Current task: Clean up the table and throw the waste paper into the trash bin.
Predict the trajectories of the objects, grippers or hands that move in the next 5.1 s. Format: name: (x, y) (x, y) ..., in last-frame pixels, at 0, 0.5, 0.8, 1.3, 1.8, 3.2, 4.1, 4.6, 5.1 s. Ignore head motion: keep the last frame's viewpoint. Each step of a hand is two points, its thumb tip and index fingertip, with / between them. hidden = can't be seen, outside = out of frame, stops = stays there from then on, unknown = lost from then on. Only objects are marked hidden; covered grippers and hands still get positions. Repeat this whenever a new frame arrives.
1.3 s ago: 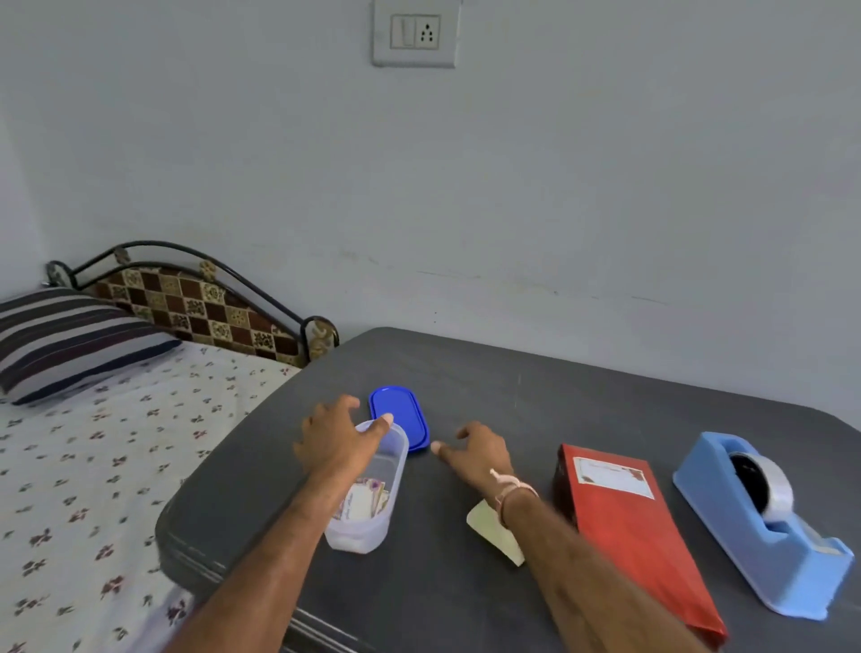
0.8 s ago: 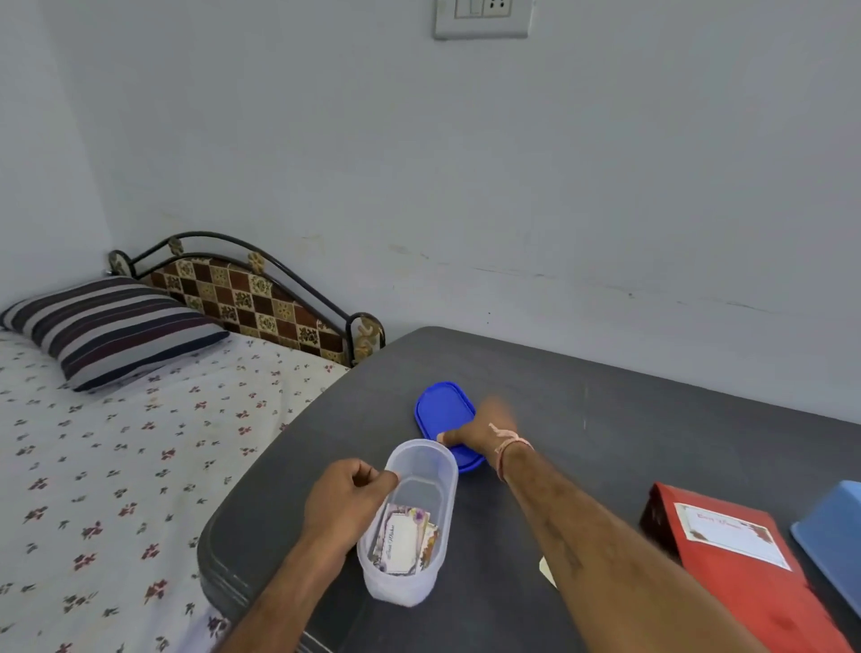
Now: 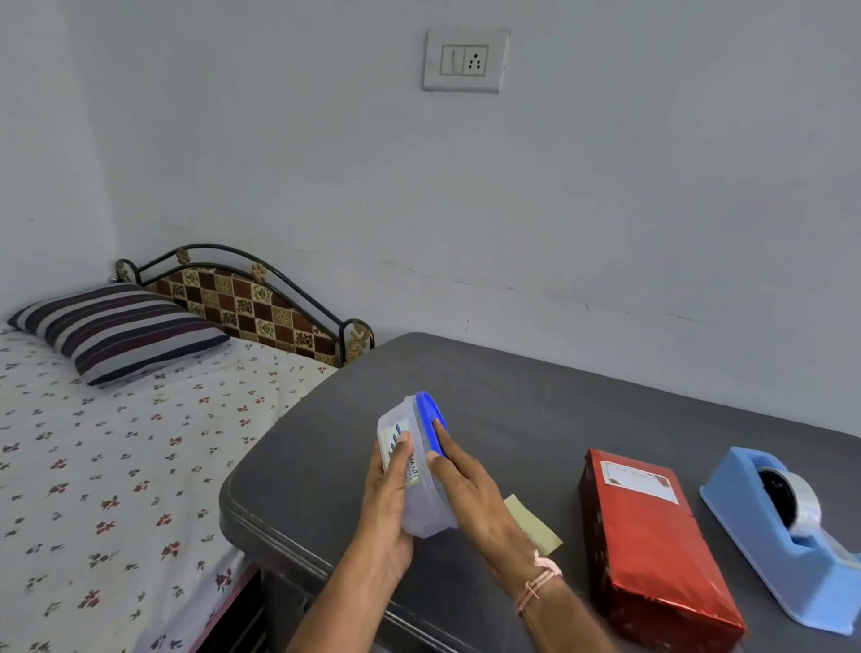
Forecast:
clear plastic container: (414, 471) (433, 484) (428, 487) (417, 484) (427, 475) (411, 472) stops
blue oval lid: (433, 434) (471, 478) (461, 501) (425, 450) (431, 436) (417, 439) stops
red wrapped gift box: (655, 545) (655, 545) (655, 545) (655, 545) (655, 545) (656, 531) (535, 434) stops
light blue tape dispenser: (784, 536) (784, 536) (784, 536) (784, 536) (784, 536) outside outside stops
yellow label backing paper: (533, 525) (533, 525) (533, 525) (533, 525) (533, 525) (533, 525) (533, 525) (502, 483) (520, 493)
left hand: (416, 435)/(417, 427) (439, 454)/(456, 449) (450, 452)/(457, 458) (411, 415)/(420, 451) (445, 418)/(421, 390) (735, 569)/(643, 467) (551, 429)/(526, 404) (501, 489)/(486, 476) (512, 505)/(512, 494)
right hand: (428, 449)/(430, 420) (455, 437)/(483, 432) (445, 437)/(467, 446) (430, 444)/(450, 434) (485, 444)/(507, 417) outside (564, 430)/(568, 423) (571, 451)/(594, 435) (563, 469)/(590, 471)

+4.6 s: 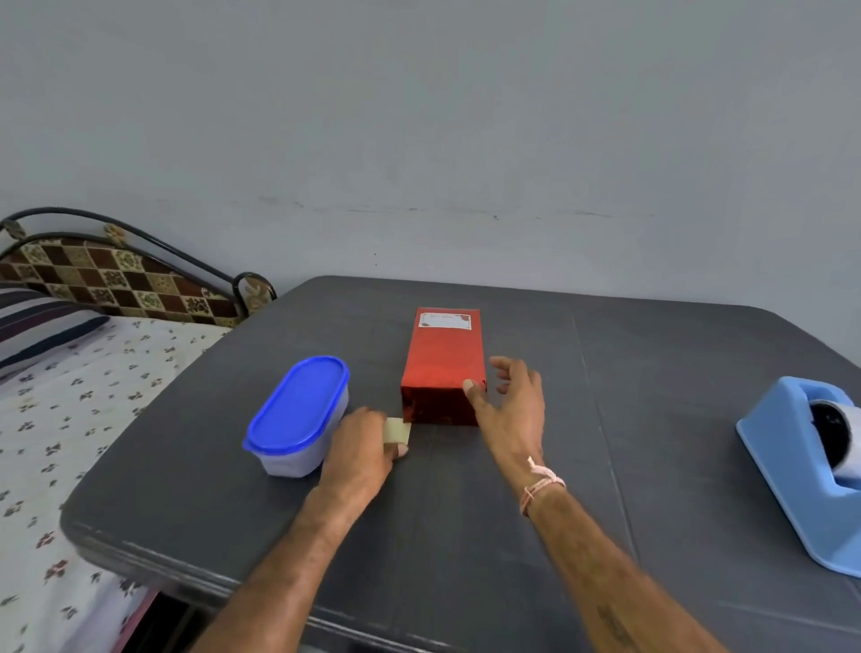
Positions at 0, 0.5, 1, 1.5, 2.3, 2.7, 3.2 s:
yellow label backing paper: (396, 432) (413, 439) (538, 382) outside outside outside outside
left hand: (401, 437)/(386, 426) (410, 452)/(408, 442) (541, 390)/(530, 397) outside outside outside outside
right hand: (467, 383)/(491, 361) (462, 404)/(491, 399) (546, 375)/(533, 361) outside outside outside outside

